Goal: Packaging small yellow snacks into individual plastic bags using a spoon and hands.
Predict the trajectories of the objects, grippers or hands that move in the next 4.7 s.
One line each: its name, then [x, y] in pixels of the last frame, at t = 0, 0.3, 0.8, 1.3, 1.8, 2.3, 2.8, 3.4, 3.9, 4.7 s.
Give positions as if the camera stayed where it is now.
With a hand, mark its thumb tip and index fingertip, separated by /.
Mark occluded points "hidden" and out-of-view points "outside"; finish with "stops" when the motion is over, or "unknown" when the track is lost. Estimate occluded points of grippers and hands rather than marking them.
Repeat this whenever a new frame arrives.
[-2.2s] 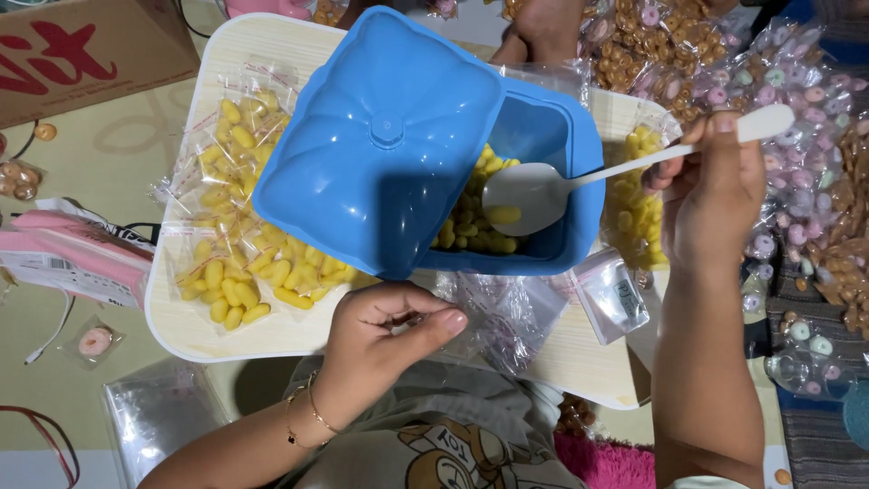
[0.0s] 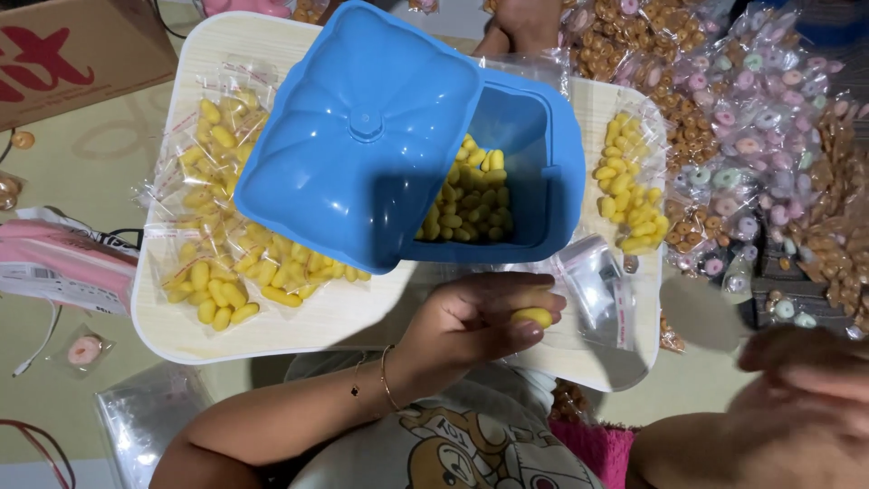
white plastic spoon: hidden [720, 319] [689, 348] [683, 209] [586, 138] [544, 134] [553, 146] [566, 148] [664, 136] [696, 274]
small clear zip bag: [557, 315] [558, 300] [552, 325] [548, 344] [547, 335] [541, 327] [543, 330] [544, 330] [552, 290] [548, 264]
yellow oval snack: [531, 318] [530, 302] [523, 329] [519, 346] [516, 338] [513, 330] [514, 333] [514, 333] [537, 298] [543, 277]
yellow oval snack: hidden hidden hidden hidden hidden hidden [483, 233] [494, 232] [592, 163] [563, 257]
left hand: [530, 332]/[552, 297] [531, 321]/[551, 284] [518, 343]/[538, 301] [506, 359]/[528, 325] [505, 346]/[527, 320] [501, 336]/[523, 313] [503, 340]/[525, 316] [502, 340]/[524, 316] [526, 311]/[548, 267] [540, 299]/[549, 238]
right hand: [750, 360]/[742, 344] [643, 314]/[678, 289] [634, 338]/[634, 323] [856, 303]/[830, 292] [653, 113]/[644, 111] [613, 59]/[597, 72] [636, 68]/[612, 83] [653, 72]/[637, 90] [868, 35]/[818, 69] outside/[851, 350]

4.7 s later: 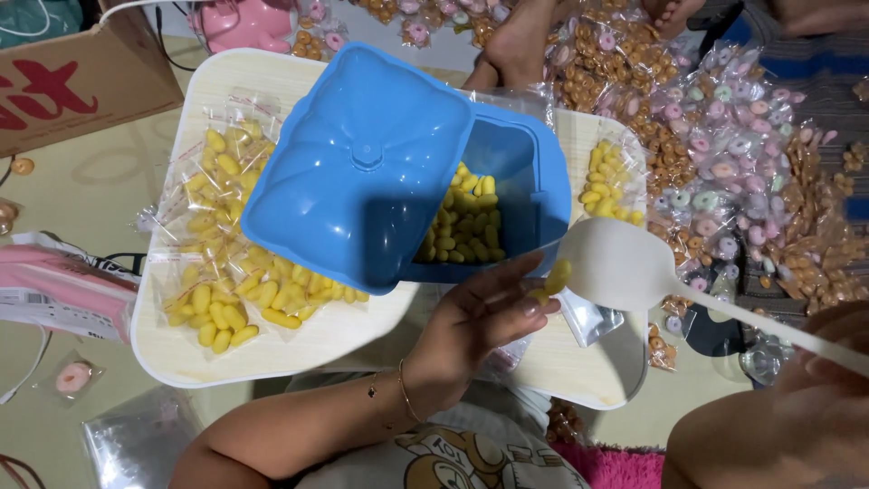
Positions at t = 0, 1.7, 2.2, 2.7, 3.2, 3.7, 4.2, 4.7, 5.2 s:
white plastic spoon: [686, 291] [701, 307] [598, 205] [541, 162] [585, 173] [576, 195] [527, 188] [591, 188] [544, 183]
small clear zip bag: [543, 283] [521, 311] [541, 377] [534, 353] [536, 351] [513, 308] [416, 224] [411, 226] [410, 227]
yellow oval snack: [539, 295] [494, 322] [509, 376] [501, 349] [486, 332] [468, 313] [395, 267] [393, 273] [394, 275]
yellow oval snack: [558, 277] [507, 312] [525, 378] [521, 360] [523, 358] [481, 320] [371, 245] [360, 250] [364, 249]
left hand: [536, 315]/[543, 258] [529, 344]/[541, 307] [520, 349]/[549, 352] [512, 351]/[541, 333] [511, 350]/[542, 334] [478, 319]/[508, 284] [390, 257]/[400, 208] [386, 262]/[390, 213] [389, 264]/[391, 213]
right hand: [866, 346]/[836, 361] [844, 345]/[820, 371] [654, 206]/[655, 213] [571, 153]/[571, 162] [648, 163]/[656, 166] [644, 150]/[631, 166] [580, 145]/[562, 160] [634, 144]/[614, 172] [610, 112]/[587, 142]

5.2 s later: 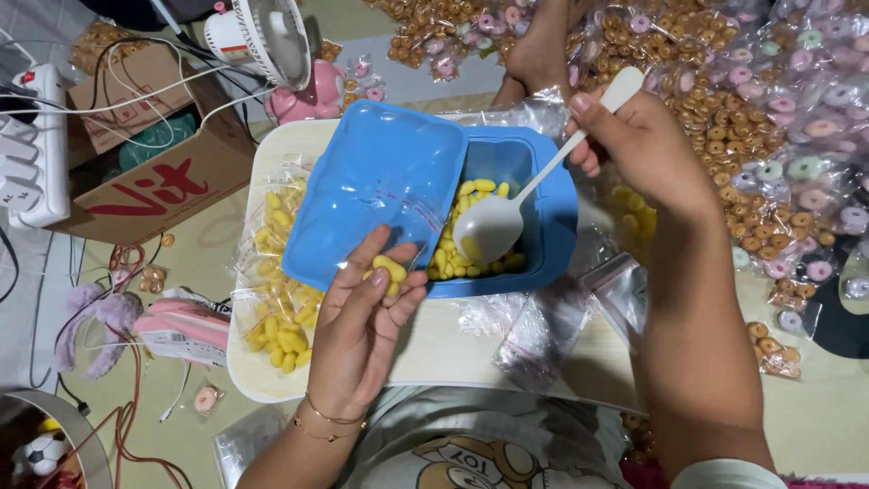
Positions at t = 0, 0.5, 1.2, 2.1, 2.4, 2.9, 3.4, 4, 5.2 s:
white plastic spoon: [535, 183] [658, 159] [641, 140] [645, 163] [645, 169] [649, 182] [643, 187] [698, 141] [543, 166]
small clear zip bag: [398, 244] [470, 241] [500, 181] [478, 186] [478, 184] [481, 193] [487, 205] [414, 186] [435, 207]
yellow oval snack: [388, 287] [427, 254] [486, 204] [458, 208] [455, 210] hidden hidden hidden hidden
yellow oval snack: [390, 268] [461, 261] [502, 191] [470, 194] [466, 196] hidden hidden hidden hidden
yellow oval snack: [470, 249] [541, 184] [508, 155] [485, 172] [478, 174] [476, 180] [476, 198] [382, 201] [403, 215]
left hand: [378, 278]/[385, 234] [447, 265]/[459, 221] [505, 205]/[508, 153] [493, 193]/[499, 160] [482, 195]/[496, 164] [479, 205]/[501, 181] [489, 212]/[513, 190] [383, 218]/[406, 169] [400, 232]/[416, 184]
right hand: [584, 102]/[572, 135] [868, 88]/[822, 128] outside/[818, 181] outside/[822, 208] outside/[817, 208] outside/[837, 222] outside/[853, 201] outside [586, 106]/[575, 132]

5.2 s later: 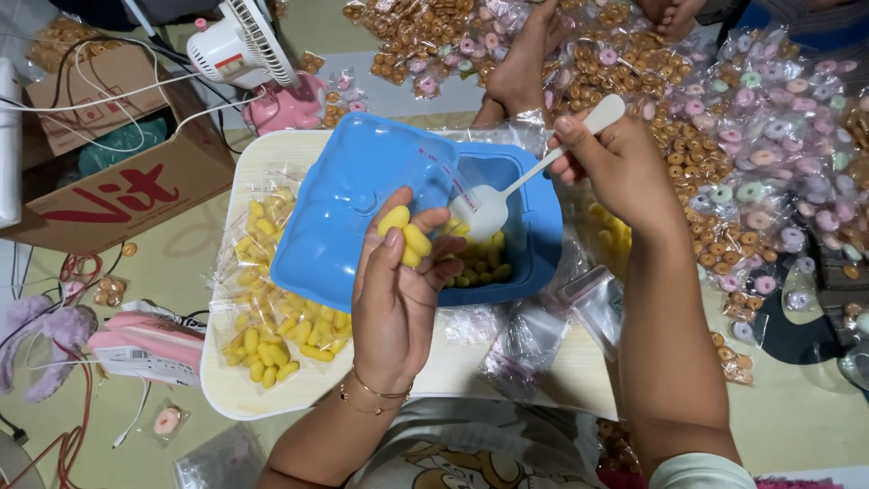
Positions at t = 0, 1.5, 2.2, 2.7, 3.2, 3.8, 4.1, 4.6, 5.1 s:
white plastic spoon: [524, 178] [532, 174] [513, 185] [545, 186] [682, 166] [616, 197] [618, 202] stops
small clear zip bag: [425, 215] [422, 215] [404, 210] [406, 214] [487, 227] [474, 235] [467, 234] stops
yellow oval snack: [394, 221] [395, 223] [378, 217] [380, 221] [461, 239] [453, 238] [441, 244] stops
yellow oval snack: hidden hidden hidden [475, 255] [593, 180] [479, 229] [465, 229] stops
left hand: [391, 238]/[405, 192] [397, 240]/[407, 195] [382, 232]/[390, 186] [382, 235]/[394, 191] [466, 254]/[474, 214] [493, 259]/[480, 204] [469, 250]/[476, 228] [472, 253]/[480, 213] [472, 248]/[484, 232]
right hand: [564, 123]/[554, 147] [576, 121]/[563, 142] [558, 143]/[550, 152] [600, 111]/[588, 135] [846, 163]/[834, 191] [823, 159]/[779, 175] [842, 159]/[789, 185] [845, 165]/[796, 190] [831, 159]/[789, 183]

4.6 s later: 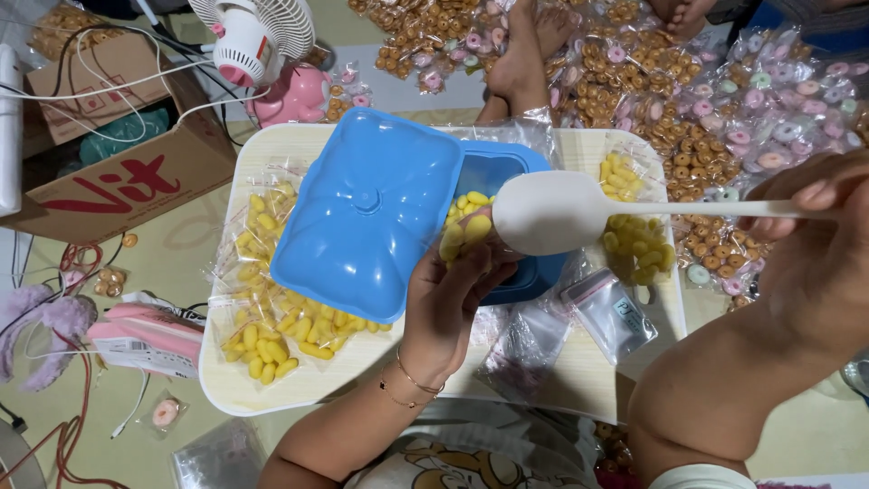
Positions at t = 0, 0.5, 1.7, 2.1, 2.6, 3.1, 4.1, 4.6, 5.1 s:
white plastic spoon: [631, 208] [629, 213] [657, 198] [722, 183] [507, 194] [527, 199] [527, 179] [540, 184] [534, 189]
small clear zip bag: [477, 234] [474, 234] [463, 239] [452, 262] [446, 278] [423, 267] [428, 270] [424, 268] [434, 270]
yellow oval snack: [451, 242] [452, 243] [432, 240] hidden hidden hidden hidden hidden hidden
yellow oval snack: [477, 228] [475, 231] [454, 228] hidden hidden hidden hidden hidden hidden
left hand: [481, 255]/[490, 214] [482, 250]/[494, 233] [462, 242]/[475, 209] [425, 262]/[452, 236] [424, 274]/[449, 247] [401, 269]/[426, 238] [409, 268]/[430, 236] [406, 267]/[432, 233] [413, 269]/[439, 235]
right hand: outside/[820, 200] [859, 170]/[812, 193] outside/[853, 164] outside [501, 179]/[504, 161] [538, 167]/[535, 183] [545, 144]/[540, 162] [560, 150]/[557, 163] [563, 135]/[552, 163]

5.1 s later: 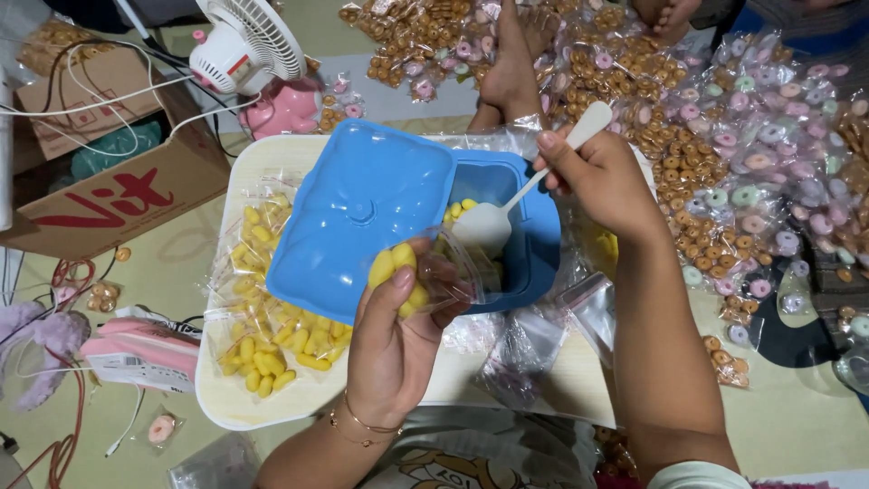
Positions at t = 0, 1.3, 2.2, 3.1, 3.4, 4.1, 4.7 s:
white plastic spoon: [521, 193] [699, 168] [645, 190] [652, 190] [649, 191] [663, 156] [669, 100]
small clear zip bag: [424, 274] [501, 238] [488, 236] [489, 241] [487, 241] [501, 239] [497, 240]
yellow oval snack: hidden [585, 181] [519, 223] [501, 241] [499, 242] [501, 244] [500, 249]
left hand: [402, 273]/[428, 240] [482, 242]/[500, 217] [481, 235]/[497, 207] [486, 242]/[497, 213] [484, 240]/[496, 212] [479, 241]/[495, 213] [498, 258]/[497, 222]
right hand: [547, 140]/[538, 167] outside [816, 149]/[790, 158] [832, 128]/[790, 160] [797, 146]/[773, 163] outside/[850, 115] outside/[845, 107]

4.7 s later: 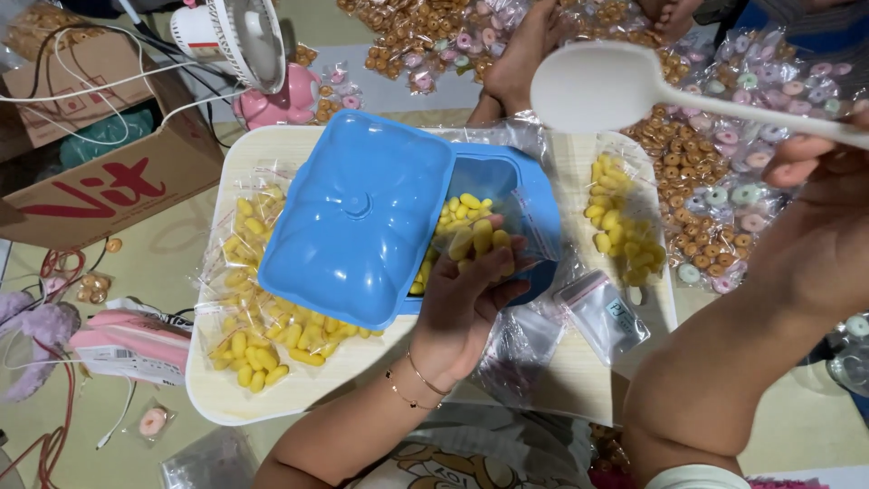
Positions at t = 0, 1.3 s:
white plastic spoon: [679, 98] [518, 193]
small clear zip bag: [498, 238] [503, 259]
yellow oval snack: [501, 247] [513, 266]
left hand: [499, 256]/[498, 220] [509, 274]/[517, 241]
right hand: outside/[861, 109] [559, 187]/[551, 184]

